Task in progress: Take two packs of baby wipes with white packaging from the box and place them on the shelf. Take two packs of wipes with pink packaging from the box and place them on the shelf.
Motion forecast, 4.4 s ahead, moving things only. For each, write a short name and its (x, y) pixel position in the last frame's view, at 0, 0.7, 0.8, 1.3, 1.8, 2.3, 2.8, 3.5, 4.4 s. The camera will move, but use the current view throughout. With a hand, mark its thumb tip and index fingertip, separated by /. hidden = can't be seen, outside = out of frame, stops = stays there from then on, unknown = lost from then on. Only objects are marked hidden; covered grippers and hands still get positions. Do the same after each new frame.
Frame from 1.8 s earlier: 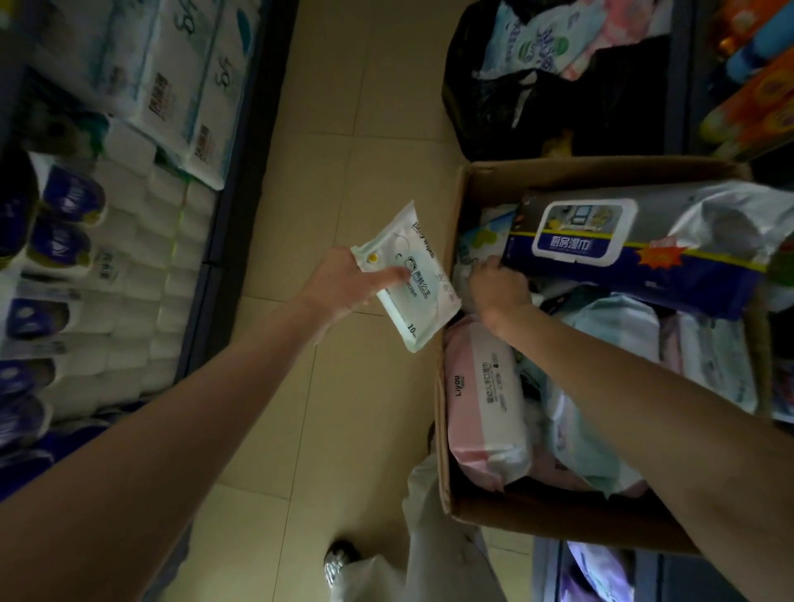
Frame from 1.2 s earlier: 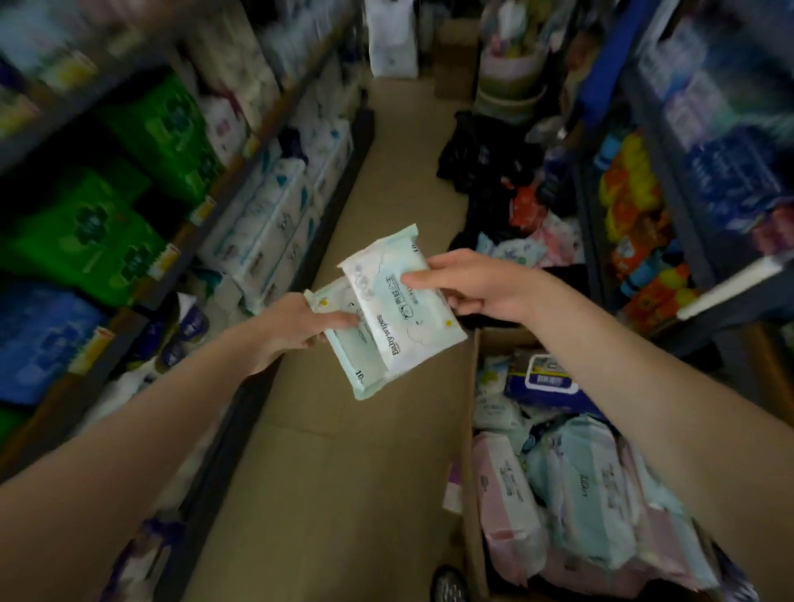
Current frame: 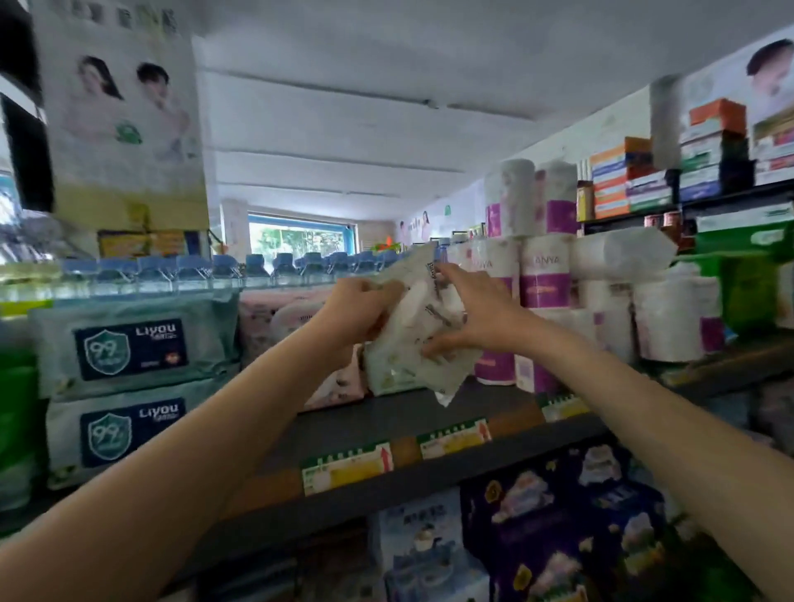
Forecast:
small white baby wipes pack: (428, 338) (402, 366) stops
left hand: (401, 285)/(395, 302) (382, 371)/(385, 358) (385, 377)/(381, 362) (427, 321)/(425, 307) outside unknown
right hand: (413, 347)/(427, 266) (399, 367)/(401, 358) (403, 363)/(403, 358) (486, 363)/(487, 364) unknown

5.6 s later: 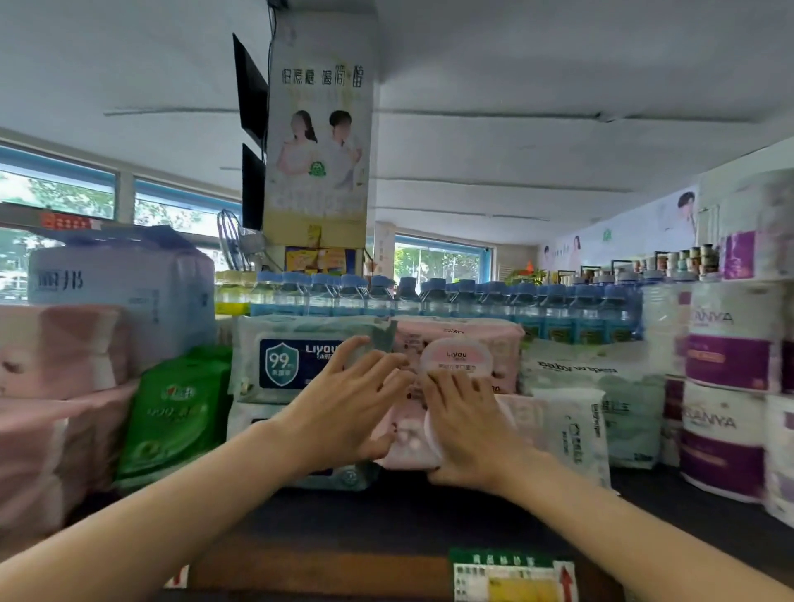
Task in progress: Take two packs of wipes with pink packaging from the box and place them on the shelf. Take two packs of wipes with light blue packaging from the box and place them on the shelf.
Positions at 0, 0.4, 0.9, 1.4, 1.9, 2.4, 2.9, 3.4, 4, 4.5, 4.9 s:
pink Liyou wipes pack: (447, 431) (465, 456) (465, 455) (456, 461) stops
light blue Liyou wipes pack: hidden hidden hidden hidden hidden hidden hidden hidden hidden (434, 391) (508, 210)
left hand: (392, 436)/(387, 391) (405, 473)/(405, 402) (397, 432)/(401, 400) outside unknown
right hand: (434, 507)/(429, 391) (526, 494)/(485, 390) (474, 491)/(464, 399) outside unknown

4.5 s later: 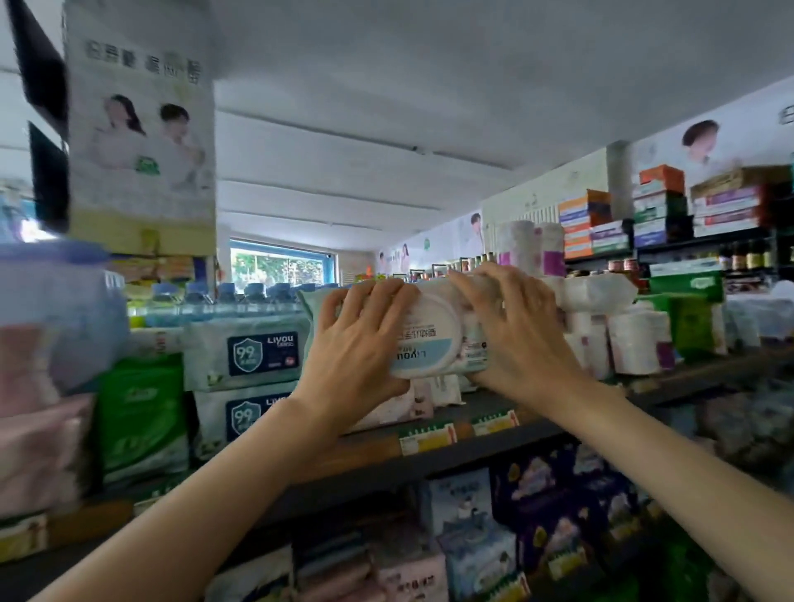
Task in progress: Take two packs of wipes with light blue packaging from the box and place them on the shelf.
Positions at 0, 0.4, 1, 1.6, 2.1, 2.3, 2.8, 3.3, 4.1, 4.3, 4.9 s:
light blue Liyou wipes pack: (403, 330) (420, 248) (395, 308) (375, 337) (383, 316) (376, 286) (369, 346) (398, 380) (246, 424) (260, 427) hidden
left hand: (409, 375)/(405, 288) (408, 269)/(439, 233) (322, 389)/(322, 358) (301, 397)/(305, 358) (296, 382)/(298, 333) (253, 360)/(249, 315) (321, 388)/(302, 304) (362, 422)/(377, 342) (216, 438)/(215, 376) (221, 444)/(222, 383) outside
right hand: (447, 365)/(460, 268) (442, 237)/(407, 252) (381, 324)/(381, 277) (379, 368)/(384, 293) (382, 342)/(392, 291) (377, 312)/(390, 260) (367, 373)/(373, 313) (406, 403)/(398, 350) (250, 458)/(246, 379) (290, 416)/(280, 377) outside

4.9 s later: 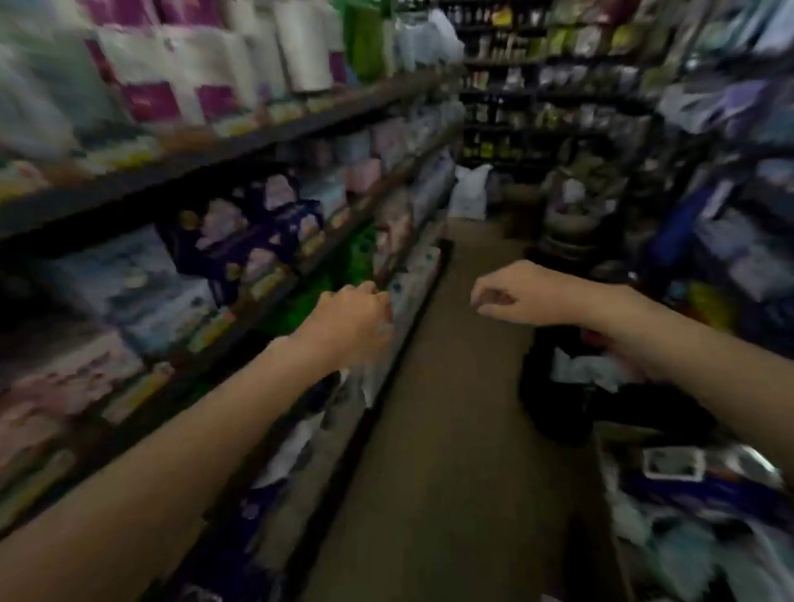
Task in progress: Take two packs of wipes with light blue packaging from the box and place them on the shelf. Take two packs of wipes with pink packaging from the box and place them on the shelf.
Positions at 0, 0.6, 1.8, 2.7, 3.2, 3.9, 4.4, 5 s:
pink Liyou wipes pack: hidden outside outside (396, 39) hidden outside outside hidden
left hand: (392, 328)/(387, 313) (742, 544)/(734, 535) (716, 552)/(712, 530) (359, 140)/outside unknown
right hand: (475, 309)/(473, 309) outside outside outside unknown

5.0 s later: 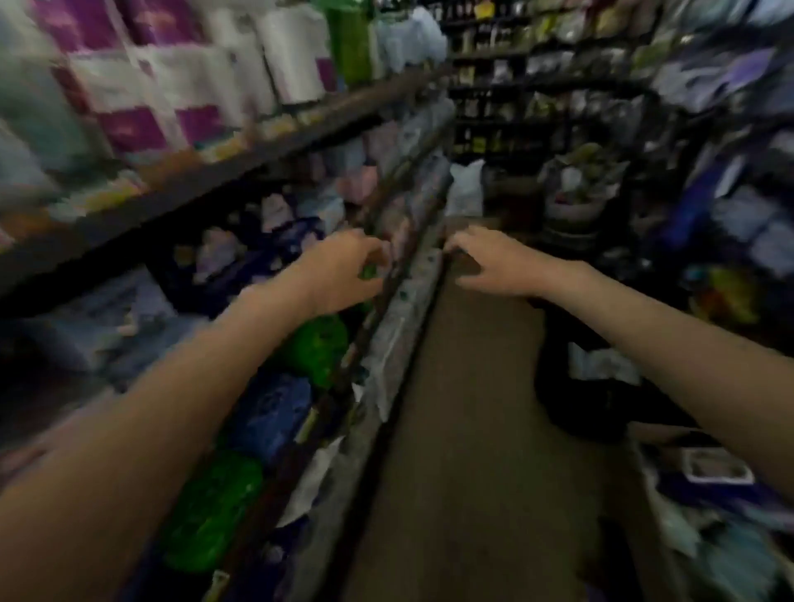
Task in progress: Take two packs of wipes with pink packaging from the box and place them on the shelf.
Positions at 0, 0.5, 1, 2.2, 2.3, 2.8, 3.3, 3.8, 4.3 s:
pink Liyou wipes pack: outside outside outside (761, 429) (726, 371) (323, 47) hidden outside outside
left hand: (379, 278)/(383, 263) (788, 455)/(786, 455) outside/(747, 595) (722, 382)/(736, 386) (668, 368)/(646, 338) (330, 165)/(243, 20) unknown
right hand: (451, 281)/(446, 250) outside outside (732, 385)/(746, 405) (703, 323)/(739, 340) outside unknown

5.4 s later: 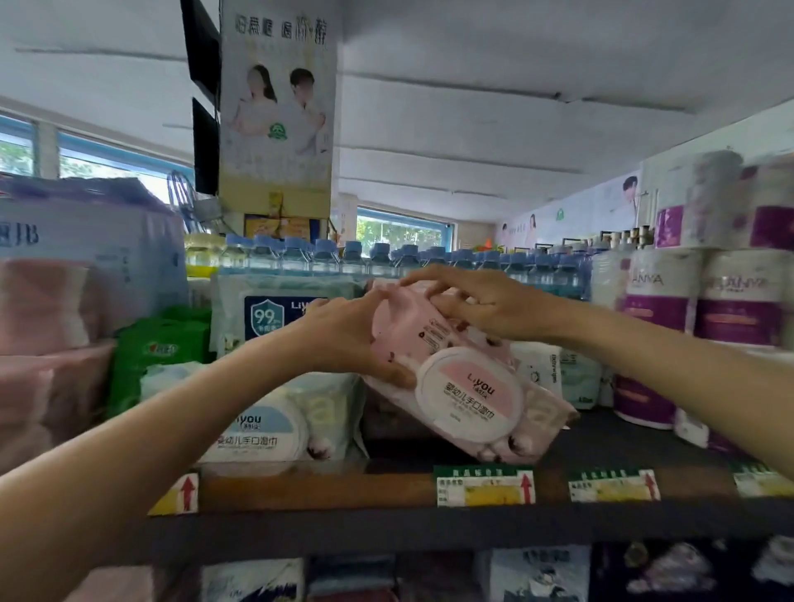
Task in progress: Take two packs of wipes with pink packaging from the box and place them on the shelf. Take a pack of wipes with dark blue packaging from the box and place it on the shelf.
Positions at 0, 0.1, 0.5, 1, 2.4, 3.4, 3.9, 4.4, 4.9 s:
pink Liyou wipes pack: (465, 379) (473, 383) (482, 419) (486, 416) hidden hidden (470, 416) (470, 416) hidden
dark blue and silver kitchen wipes pack: hidden hidden hidden hidden hidden hidden outside (341, 185) (356, 241)
left hand: (419, 380)/(400, 297) (435, 387)/(403, 302) (414, 368)/(408, 327) (429, 412)/(437, 374) unknown
right hand: (423, 297)/(396, 284) (429, 309)/(408, 299) (387, 411)/(379, 367) (530, 372)/(533, 394) unknown

